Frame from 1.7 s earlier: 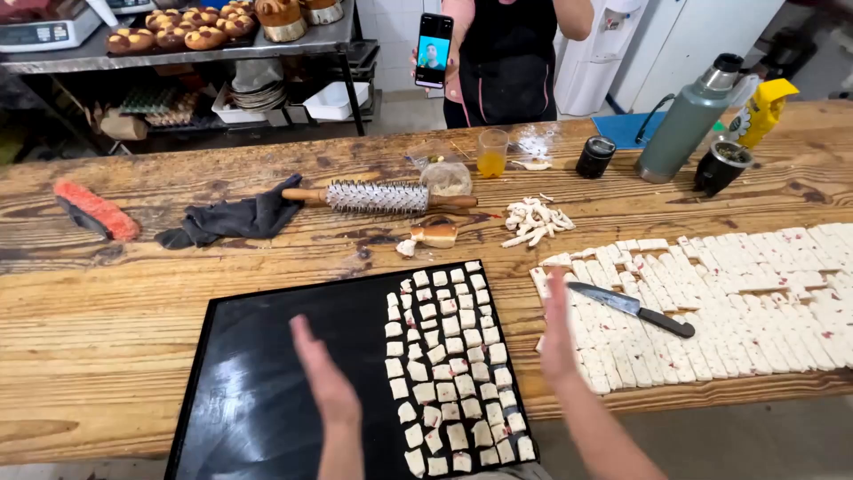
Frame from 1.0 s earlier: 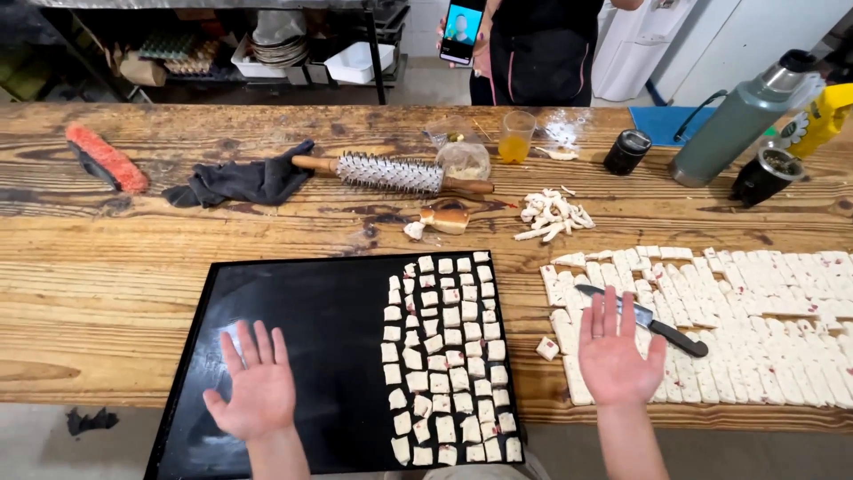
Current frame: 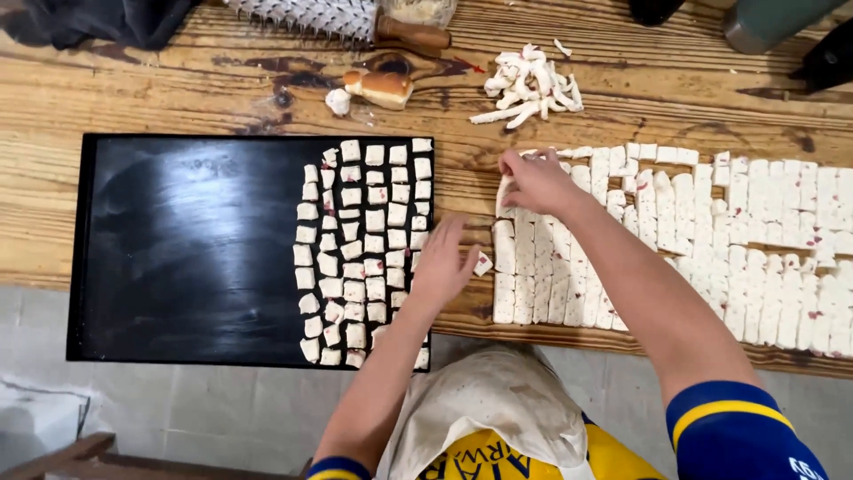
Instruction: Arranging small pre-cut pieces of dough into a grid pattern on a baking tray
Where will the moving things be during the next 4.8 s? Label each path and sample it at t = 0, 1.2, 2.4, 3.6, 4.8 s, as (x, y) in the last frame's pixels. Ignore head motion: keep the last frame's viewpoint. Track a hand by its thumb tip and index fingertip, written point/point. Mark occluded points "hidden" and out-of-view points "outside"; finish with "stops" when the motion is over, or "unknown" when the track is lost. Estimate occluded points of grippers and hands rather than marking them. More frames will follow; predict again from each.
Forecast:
dough square with a red fleck: (508, 187) (306, 151) stops
small dough square: hidden (289, 287) (288, 334) stops
small dough square: hidden hidden hidden (513, 228) (275, 290)
small dough square: hidden hidden hidden (481, 270) (291, 319)
left hand: (480, 250)/(470, 218) (260, 286)/(261, 269) (268, 344)/(261, 334) (477, 280)/(479, 263) (258, 328)/(254, 316)
right hand: (501, 213)/(505, 180) (257, 169)/(263, 157) (574, 257)/(595, 239) (503, 227)/(507, 213) (249, 293)/(255, 275)

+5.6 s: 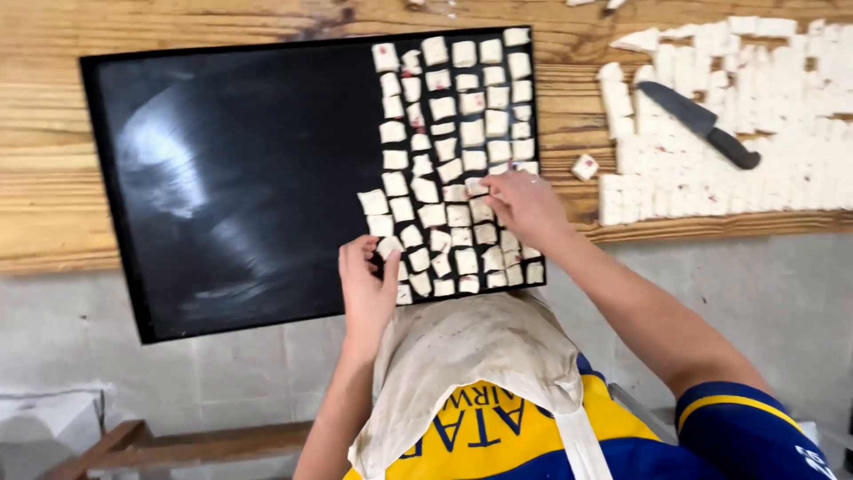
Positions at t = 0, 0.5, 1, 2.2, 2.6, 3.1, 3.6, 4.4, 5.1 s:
small dough square: hidden (607, 205) (500, 173) (367, 131) (367, 145) stops
small dough square: hidden hidden (484, 214) (369, 179) (369, 171) stops
small dough square: hidden hidden hidden hidden hidden (600, 99) (435, 86) (353, 70) (357, 71)
small dough square: hidden hidden hidden hidden hidden hidden (427, 178) (335, 168) (355, 283)
small dough square: hidden hidden hidden hidden hidden hidden (436, 161) (346, 155) (358, 249)
left hand: (394, 254)/(375, 242) (610, 236)/(602, 206) (498, 227)/(499, 208) (352, 188)/(329, 161) (326, 228)/(322, 217) (450, 185)/(456, 168) (435, 174)/(440, 161) (339, 165)/(336, 142) (360, 283)/(347, 273)
right hand: (484, 200)/(484, 185) (609, 219)/(614, 197) (508, 177)/(505, 162) (353, 126)/(357, 117) (538, 52)/(545, 41) (598, 129)/(605, 84) (435, 82)/(436, 68) (337, 71)/(339, 53) (345, 248)/(344, 236)

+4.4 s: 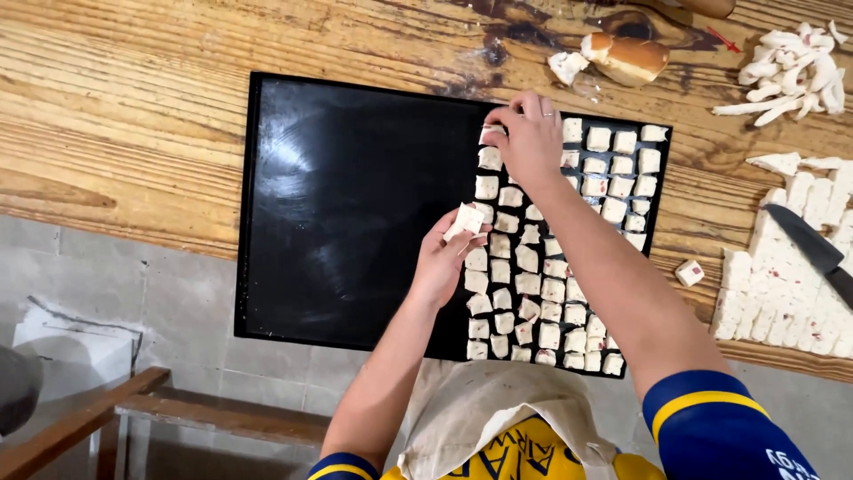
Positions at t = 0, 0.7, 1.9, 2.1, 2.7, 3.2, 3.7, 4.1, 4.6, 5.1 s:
small dough square: (460, 228) (440, 332) (449, 346) stops
small dough square: (471, 216) (455, 304) (454, 322) stops
small dough square: hidden hidden (744, 284) (755, 292) (591, 294) (454, 269) stops
small dough square: hidden hidden hidden (724, 304) (482, 302) (452, 288) (459, 295) stops
short dough strip: hidden hidden hidden (701, 313) (701, 313) (701, 313) (691, 312) (667, 293) (534, 305) (439, 294)
left hand: (470, 231)/(471, 207) (449, 337)/(437, 322) (664, 329)/(651, 309) (763, 347)/(754, 303) (505, 323)/(494, 313) (455, 305)/(447, 301) (500, 323)/(495, 306) (692, 339)/(673, 291) (545, 323)/(538, 309) (441, 314)/(432, 288)
right hand: (484, 137)/(493, 123) (451, 306)/(451, 292) (748, 301)/(769, 279) (770, 313)/(767, 288) (601, 310)/(603, 287) (451, 281)/(450, 262) (686, 315)/(712, 280) (722, 328)/(718, 287) (553, 314)/(550, 297) (447, 256)/(440, 238)

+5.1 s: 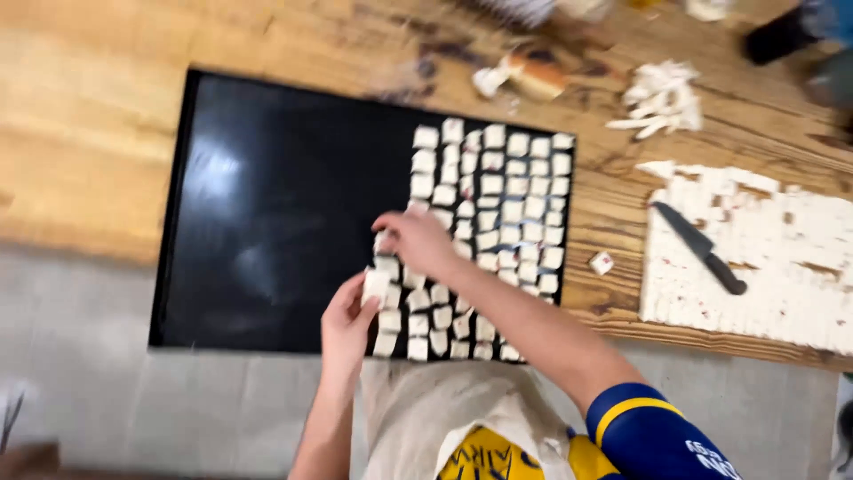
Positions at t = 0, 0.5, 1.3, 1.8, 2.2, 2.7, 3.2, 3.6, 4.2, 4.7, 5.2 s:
short dough strip: (376, 285) (374, 271) (381, 277) (387, 235) (394, 193) (390, 194) (390, 194) (390, 194) (390, 194) (390, 194) hidden
triangular dough piece: (656, 169) (656, 169) (656, 169) (656, 169) (656, 169) (656, 169) (645, 175) (635, 212) (607, 172) (509, 193) (395, 140)
small dough square: hidden hidden hidden hidden hidden hidden hidden hidden (484, 294) (420, 262) (379, 164)
left hand: (376, 298)/(368, 273) (375, 280)/(367, 256) (381, 279)/(369, 261) (382, 240)/(367, 233) (386, 329)/(369, 320) (361, 315)/(352, 323) (433, 313)/(421, 314) (586, 303)/(582, 294) (538, 309)/(531, 296) (444, 267)/(437, 250) (387, 160)/(375, 150)
right hand: (382, 241)/(376, 225) (379, 242)/(383, 229) (390, 214)/(390, 203) (373, 213)/(376, 199) (381, 190)/(388, 183) (552, 190)/(555, 175) (671, 191)/(668, 171) (665, 227)/(664, 223) (618, 185)/(628, 168) (523, 195)/(522, 181) (408, 145)/(401, 132)

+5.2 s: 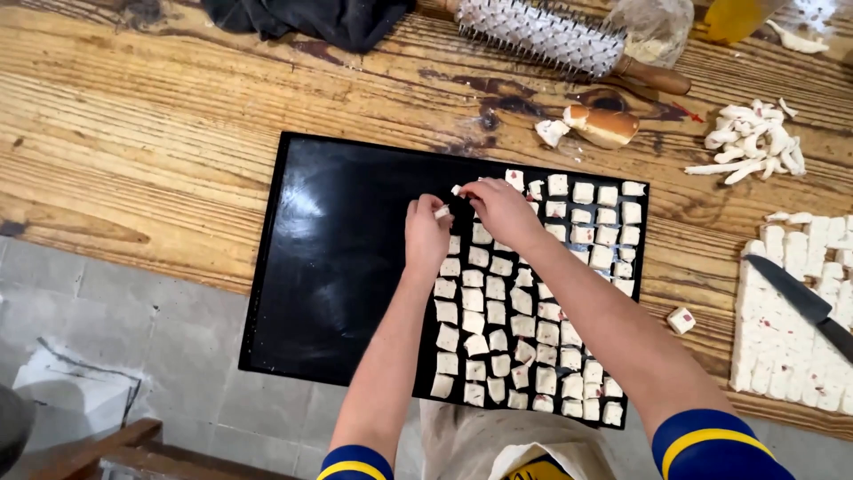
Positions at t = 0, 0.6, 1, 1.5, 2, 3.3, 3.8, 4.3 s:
black baking tray: (450, 277) (450, 277) (450, 277) (450, 277) (450, 277) hidden hidden (473, 283)
black-handled knife: (810, 307) (810, 307) (810, 307) (810, 307) (810, 307) (845, 294) outside outside
dough cube with a red centre spot: (681, 320) (681, 320) (681, 320) (680, 329) (480, 169) (561, 177) stops
small dough square: (441, 211) (456, 226) (447, 221) stops
left hand: (449, 216)/(438, 208) (452, 220)/(441, 213) (438, 223)/(416, 203) (359, 337)/(353, 330) (341, 381)/(325, 371) unknown
right hand: (470, 203)/(463, 192) (456, 192)/(464, 189) (491, 175)/(503, 171) (667, 328)/(686, 324) (476, 171)/(476, 162) outside outside (700, 424)/(680, 410)

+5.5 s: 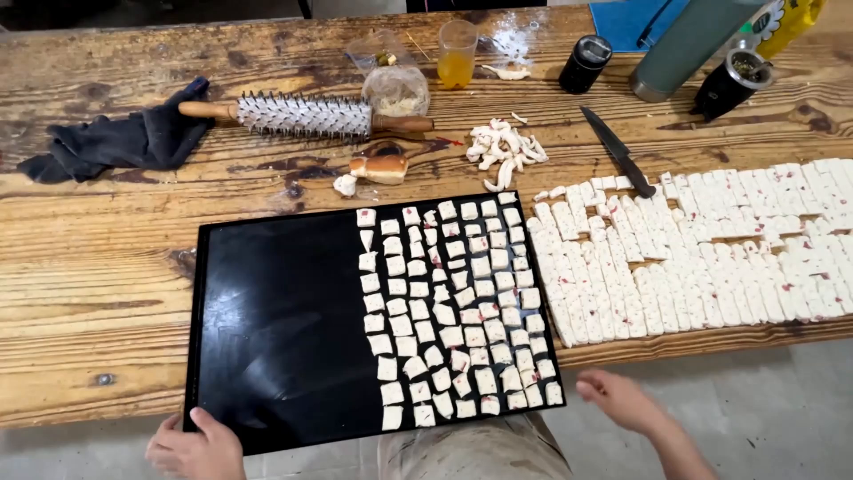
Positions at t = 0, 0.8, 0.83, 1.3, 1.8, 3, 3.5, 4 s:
small dough square: hidden (558, 226) (564, 225) (587, 235) (417, 362) (342, 389) (346, 367) hidden
small dough piece: hidden (556, 244) (561, 242) (551, 282) (378, 417) (347, 420) (352, 390) (360, 362)
left hand: (194, 412)/(176, 421) (565, 251)/(542, 223) (572, 248)/(548, 222) (560, 283)/(553, 270) (381, 422)/(373, 405) (351, 411)/(338, 394) (355, 392)/(340, 387) (369, 366)/(358, 354)
right hand: (577, 384)/(578, 376) (555, 244)/(552, 221) (559, 240)/(555, 216) (581, 236)/(574, 231) (419, 364)/(415, 351) (340, 385)/(339, 375) (347, 358)/(339, 343) (558, 279)/(554, 253)

